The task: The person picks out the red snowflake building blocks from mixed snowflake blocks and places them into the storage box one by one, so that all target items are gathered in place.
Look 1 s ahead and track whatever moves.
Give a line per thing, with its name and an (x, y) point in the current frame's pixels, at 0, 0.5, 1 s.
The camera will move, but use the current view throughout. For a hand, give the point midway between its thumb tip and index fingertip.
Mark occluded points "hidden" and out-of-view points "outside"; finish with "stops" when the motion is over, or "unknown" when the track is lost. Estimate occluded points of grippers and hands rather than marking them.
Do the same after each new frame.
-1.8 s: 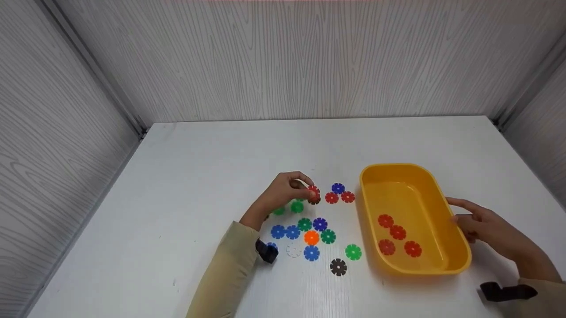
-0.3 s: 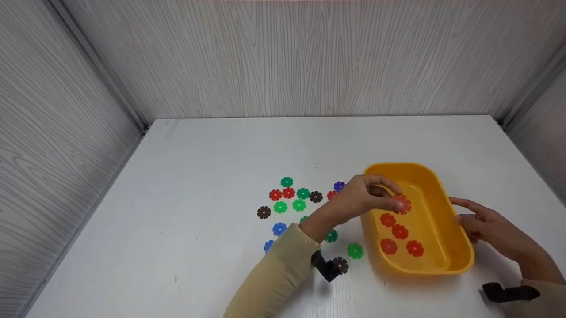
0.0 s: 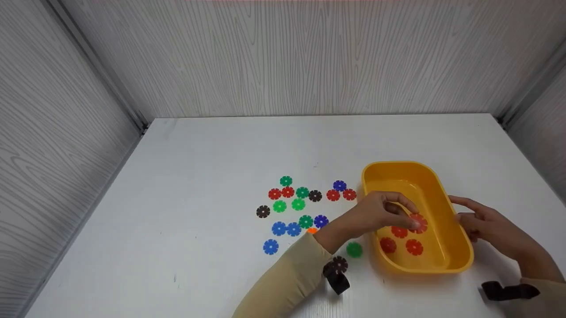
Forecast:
red snowflake block: (417, 223) (417, 230) (395, 260)
left hand: (412, 214) (413, 222) (395, 209)

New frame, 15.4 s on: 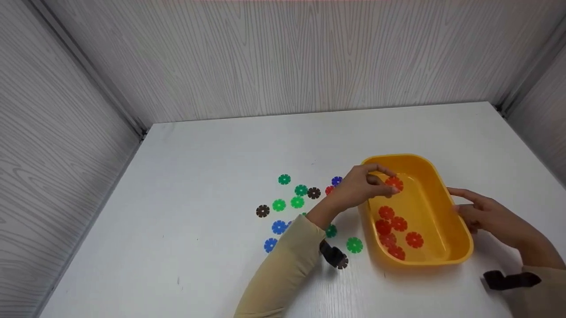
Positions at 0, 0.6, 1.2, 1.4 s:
red snowflake block: (394, 185) (413, 198) (407, 221) (407, 221)
left hand: (393, 180) (411, 195) (409, 196) (400, 191)

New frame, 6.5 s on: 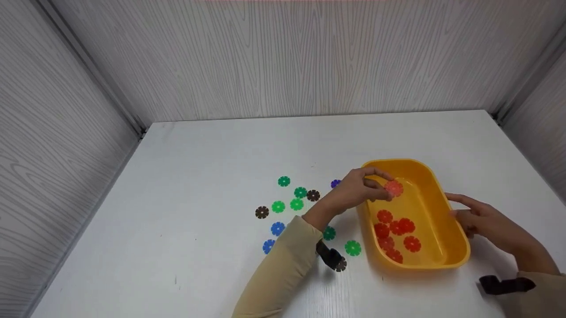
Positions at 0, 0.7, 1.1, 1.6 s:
red snowflake block: hidden (425, 206) (427, 212) (414, 236)

